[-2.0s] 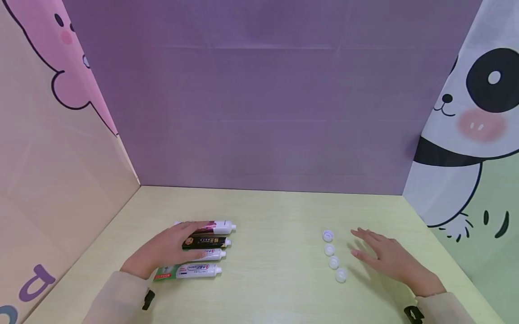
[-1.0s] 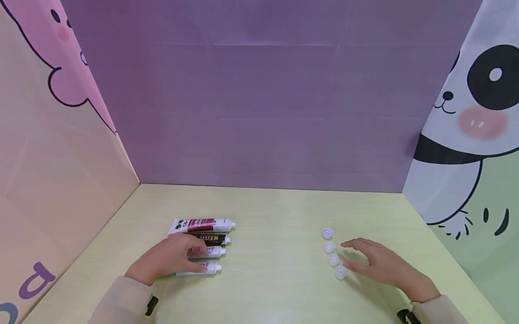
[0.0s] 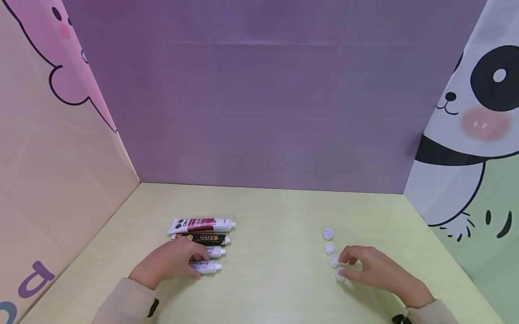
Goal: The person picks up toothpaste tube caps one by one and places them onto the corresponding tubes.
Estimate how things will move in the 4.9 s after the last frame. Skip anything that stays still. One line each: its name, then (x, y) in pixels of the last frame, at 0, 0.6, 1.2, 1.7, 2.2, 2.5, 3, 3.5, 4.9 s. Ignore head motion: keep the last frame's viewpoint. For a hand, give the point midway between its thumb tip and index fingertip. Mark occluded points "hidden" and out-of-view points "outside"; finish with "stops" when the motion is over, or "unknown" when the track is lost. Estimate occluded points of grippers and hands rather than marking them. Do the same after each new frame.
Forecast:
green and white toothpaste tube: (196, 267) (199, 266) (206, 265) (210, 260) (217, 257) (222, 255) (231, 253) (239, 252) (259, 253)
small white screw cap: (341, 274) (342, 273) (341, 274) (341, 274) (341, 270) (339, 266) (333, 261) (327, 259) (309, 256)
left hand: (199, 268) (204, 266) (211, 264) (213, 259) (220, 256) (224, 255) (233, 252) (241, 252) (260, 253)
right hand: (330, 266) (330, 271) (330, 273) (330, 273) (331, 267) (329, 265) (323, 260) (317, 256) (301, 254)

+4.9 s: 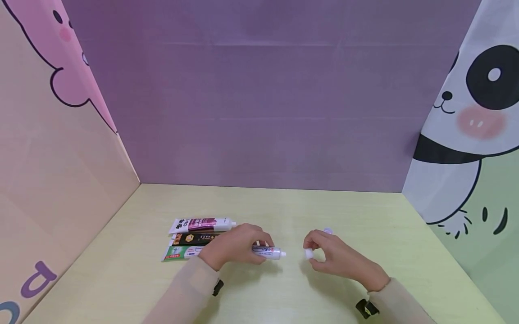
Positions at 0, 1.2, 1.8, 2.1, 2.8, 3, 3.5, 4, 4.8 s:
small white screw cap: (309, 254) (295, 254) (295, 251) stops
left hand: (260, 252) (272, 254) (273, 252) stops
right hand: (301, 252) (288, 253) (285, 246) (285, 244) (288, 250) stops

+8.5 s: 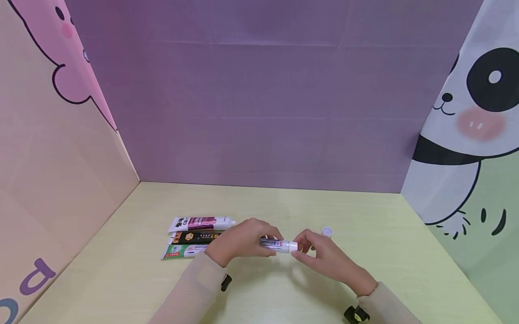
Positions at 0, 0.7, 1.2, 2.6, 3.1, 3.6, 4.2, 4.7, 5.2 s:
small white screw cap: (294, 246) (293, 246) (294, 246) (294, 246) (293, 245) (294, 246) (297, 244) (306, 243) (308, 248)
left hand: (271, 248) (270, 247) (271, 246) (271, 246) (271, 246) (272, 246) (275, 245) (258, 241) (251, 244)
right hand: (285, 248) (288, 247) (288, 243) (285, 246) (284, 246) (284, 248) (288, 246) (296, 246) (297, 251)

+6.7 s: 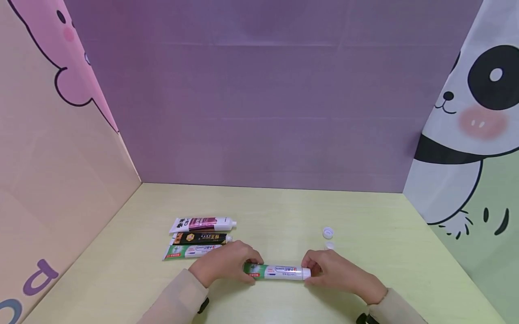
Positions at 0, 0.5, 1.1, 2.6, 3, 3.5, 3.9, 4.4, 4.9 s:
green and white toothpaste tube: (195, 251) (195, 251) (195, 251) (200, 251) (200, 252) (202, 250) (206, 247) (211, 247) (225, 247)
small white screw cap: hidden hidden hidden (334, 257) (334, 258) (334, 258) (334, 258) (332, 257) (322, 254)
left hand: (252, 271) (251, 266) (227, 250) (200, 253) (200, 252) (203, 250) (206, 246) (211, 245) (225, 245)
right hand: (296, 274) (297, 270) (305, 261) (323, 255) (323, 256) (323, 258) (323, 256) (320, 254) (312, 253)

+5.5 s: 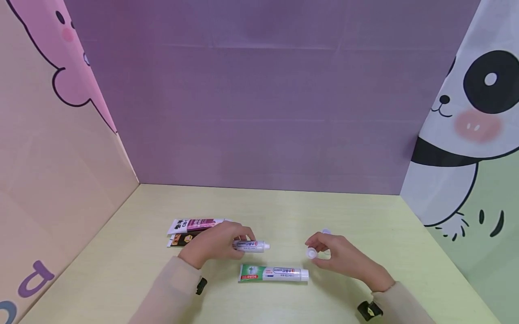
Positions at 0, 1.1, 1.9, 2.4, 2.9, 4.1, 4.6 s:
green and white toothpaste tube: (241, 246) (258, 250) (264, 249) stops
small white screw cap: (311, 253) (302, 251) (297, 252) stops
left hand: (240, 246) (259, 250) (265, 250) stops
right hand: (301, 252) (293, 250) (289, 253) stops

